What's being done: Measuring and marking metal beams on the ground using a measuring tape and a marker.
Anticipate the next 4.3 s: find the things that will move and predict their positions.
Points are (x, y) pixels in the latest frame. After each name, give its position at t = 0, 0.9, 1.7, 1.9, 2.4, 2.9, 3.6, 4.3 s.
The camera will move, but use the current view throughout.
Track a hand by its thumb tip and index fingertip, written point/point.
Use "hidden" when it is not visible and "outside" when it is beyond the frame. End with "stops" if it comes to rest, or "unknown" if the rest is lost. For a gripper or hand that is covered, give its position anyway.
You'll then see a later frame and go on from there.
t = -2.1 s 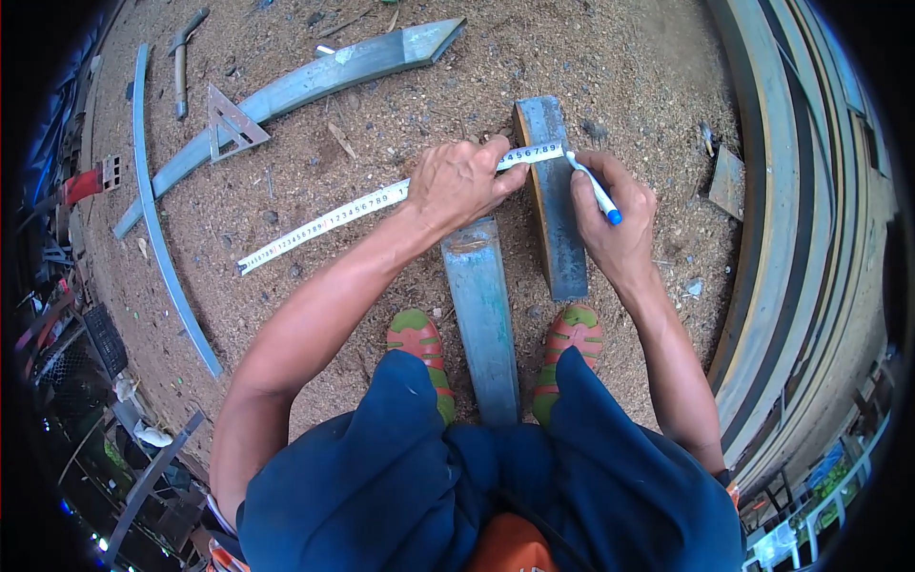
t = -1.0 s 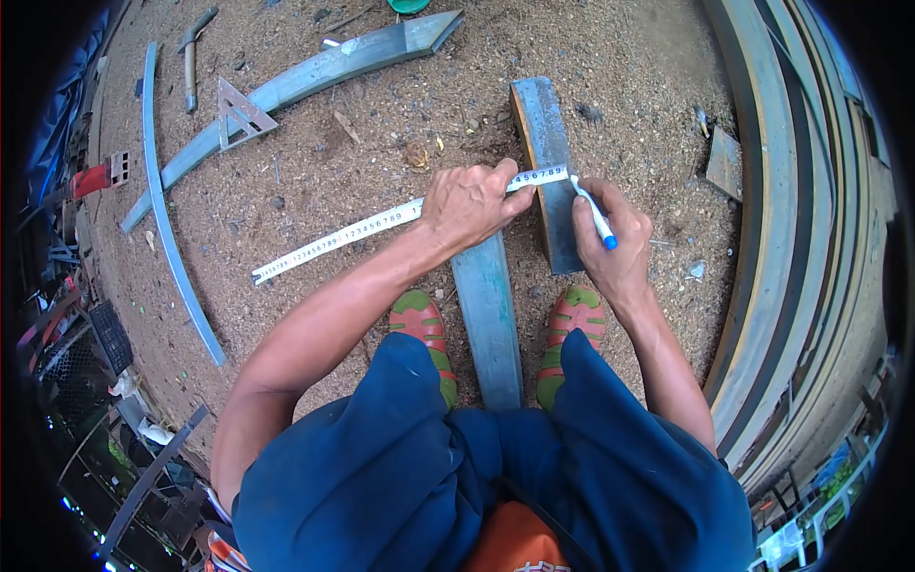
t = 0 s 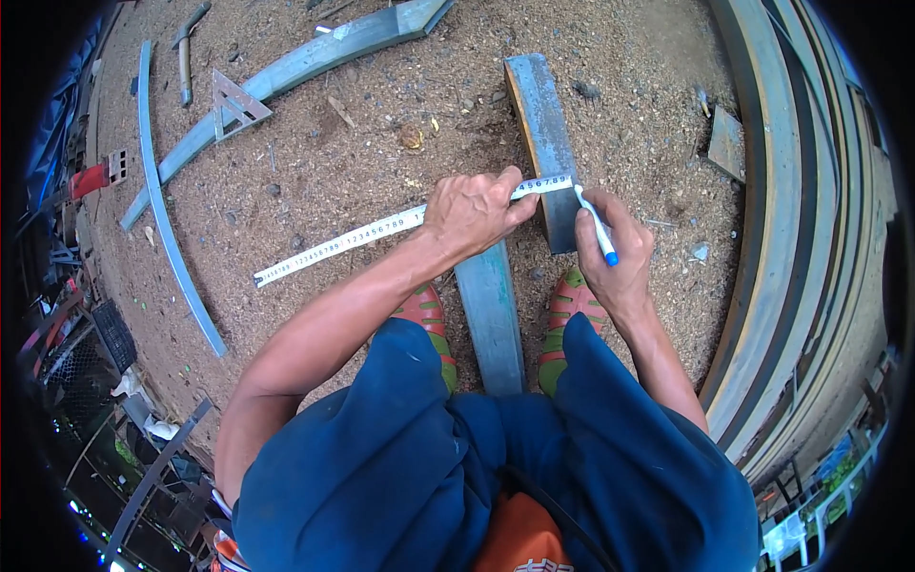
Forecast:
white measuring tape strip: (409, 219) (415, 241) (422, 256) (422, 259) stops
white marker with blue end: (598, 229) (603, 257) (604, 275) (605, 279) (608, 285) (607, 289) stops
left hand: (531, 199)/(504, 191) (538, 224)/(511, 216) (543, 242)/(513, 235) (544, 245)/(513, 239) (544, 252)/(515, 247) stops
right hand: (584, 212)/(589, 193) (588, 241)/(592, 222) (591, 260)/(597, 240) (590, 263)/(596, 244) (594, 269)/(599, 250) (593, 273)/(598, 255) stops

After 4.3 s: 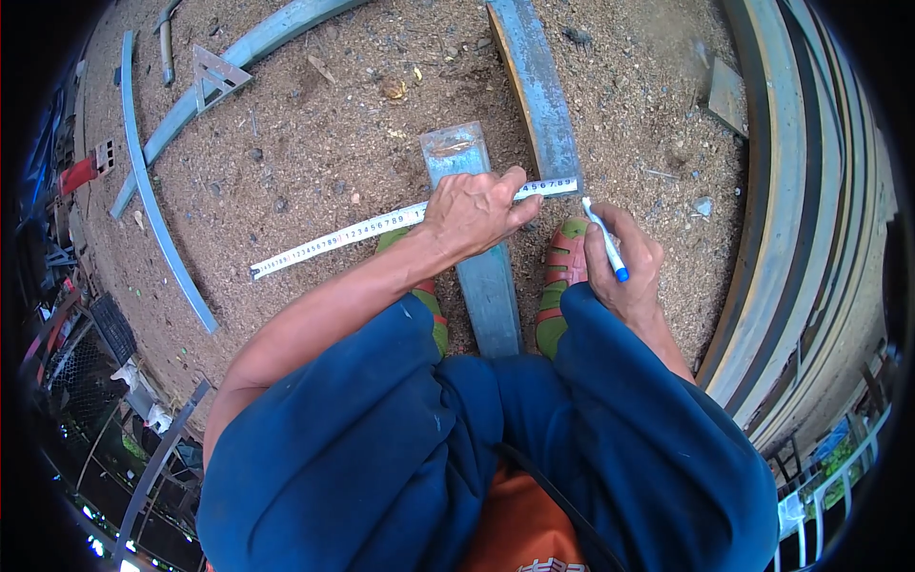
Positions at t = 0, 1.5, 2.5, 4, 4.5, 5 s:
white measuring tape strip: (410, 214) (350, 188) (323, 217) (191, 283) (156, 260) (121, 233)
white marker with blue end: (609, 242) (679, 208) (585, 49) hidden hidden (718, 92)
short rusty steel channel: (540, 93) (540, 93) (575, 87) (619, 99) stops
left hand: (535, 203)/(504, 196) (469, 117)/(438, 132) (424, 149)/(406, 159) (168, 227)/(201, 253) (169, 278)/(193, 305) (50, 212)/(79, 231)
right hand: (593, 226)/(596, 206) (673, 190)/(661, 167) (526, 76)/(569, 46) unknown

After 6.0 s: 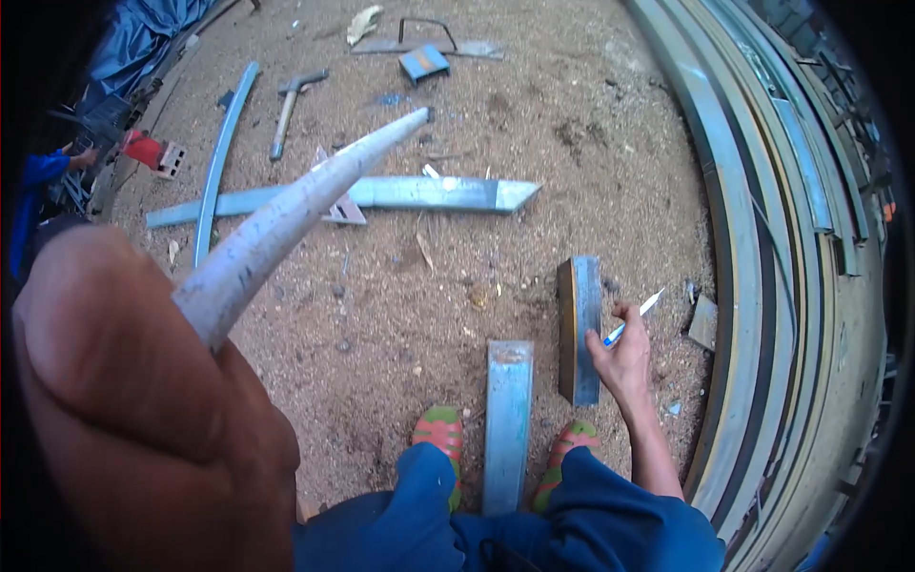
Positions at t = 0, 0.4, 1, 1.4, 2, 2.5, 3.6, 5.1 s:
white measuring tape strip: (279, 222) (131, 279) (422, 410) (432, 406) (499, 376) (460, 210) (402, 336) (393, 339)
white marker with blue end: (633, 317) (609, 310) (598, 310) (604, 311) (673, 325) (683, 352) (605, 320) (600, 327)
short rusty steel channel: (579, 329) (561, 326) (551, 324) (555, 327) (559, 321) (552, 328) (553, 322) (560, 327)
left hand: (68, 425)/(141, 431) (259, 163)/(235, 61) (509, 350)/(497, 361) (517, 347)/(505, 360) (580, 347)/(584, 300) (580, 347)/(611, 329) (526, 315)/(487, 296) (511, 308)/(487, 313)
right hand: (594, 334)/(618, 312) (569, 325)/(597, 303) (562, 329)/(587, 309) (566, 330)/(593, 309) (603, 361)/(661, 328) (646, 367)/(673, 355) (568, 337)/(593, 310) (561, 340)/(590, 328)

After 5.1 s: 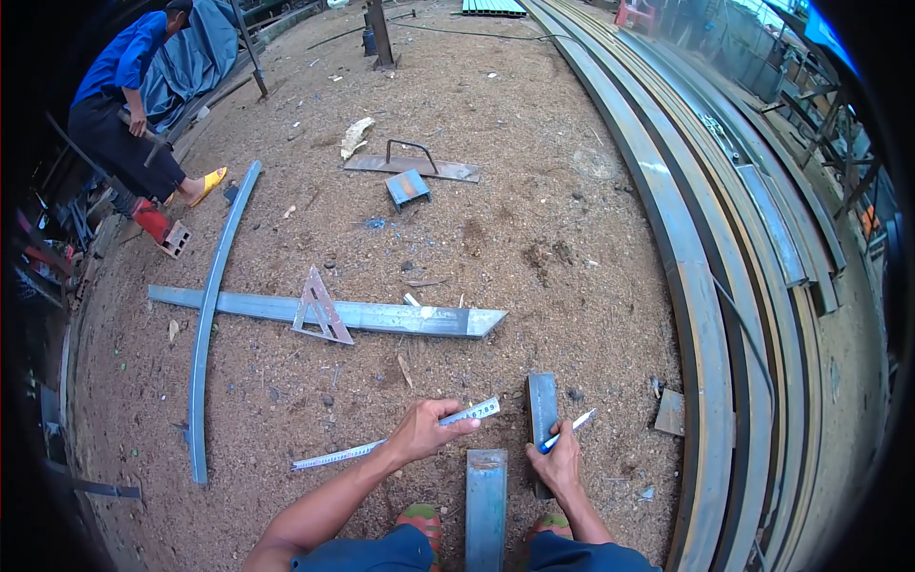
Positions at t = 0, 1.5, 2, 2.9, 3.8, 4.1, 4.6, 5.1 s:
white measuring tape strip: (379, 446) (388, 437) (425, 415) (429, 415) (441, 397) stops
left hand: (478, 424)/(460, 427) (482, 426)/(468, 420) (509, 412)/(498, 403) (508, 412)/(502, 400) (518, 400)/(513, 388) stops
right hand: (531, 446)/(557, 433) (538, 451)/(565, 437) (529, 455)/(555, 437) (529, 464)/(550, 449) stops

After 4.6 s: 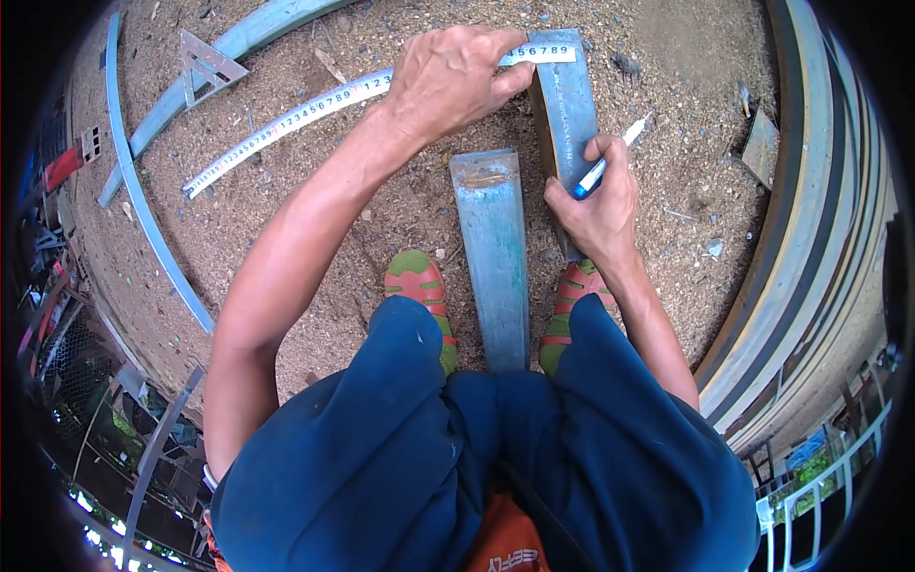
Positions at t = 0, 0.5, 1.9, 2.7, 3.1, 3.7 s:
white marker with blue end: (612, 156) (612, 156) (611, 156) (627, 157) (690, 161) (704, 161)
right hand: (553, 179)/(590, 154) (558, 177)/(592, 154) (558, 175)/(591, 154) (560, 174)/(605, 150) (639, 154)/(671, 143) (698, 147)/(686, 136)

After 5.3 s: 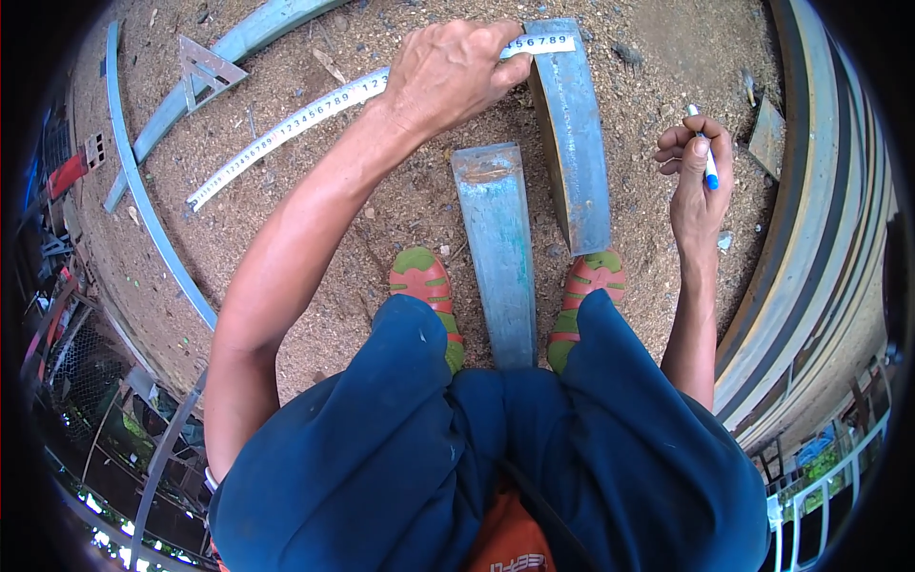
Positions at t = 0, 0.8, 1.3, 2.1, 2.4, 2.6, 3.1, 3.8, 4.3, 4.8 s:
white marker with blue end: (703, 147) (695, 125) (651, 102) (640, 75) (644, 75) (642, 73) (633, 67) (631, 65) (629, 67) (629, 78)
left hand: (520, 60)/(506, 39) (523, 61)/(505, 36) (523, 63)/(503, 39) (512, 36)/(500, 26) (514, 47)/(496, 28) (516, 43)/(499, 20) (516, 40)/(501, 19) (513, 40)/(500, 23) (515, 39)/(504, 25) (518, 48)/(509, 32)
right hand: (694, 134)/(682, 121) (700, 107)/(670, 87) (607, 69)/(616, 58) (597, 49)/(606, 38) (601, 48)/(608, 36) (599, 45)/(607, 35) (592, 42)/(599, 33) (588, 40)/(594, 30) (587, 42)/(595, 31) (587, 53)/(596, 40)

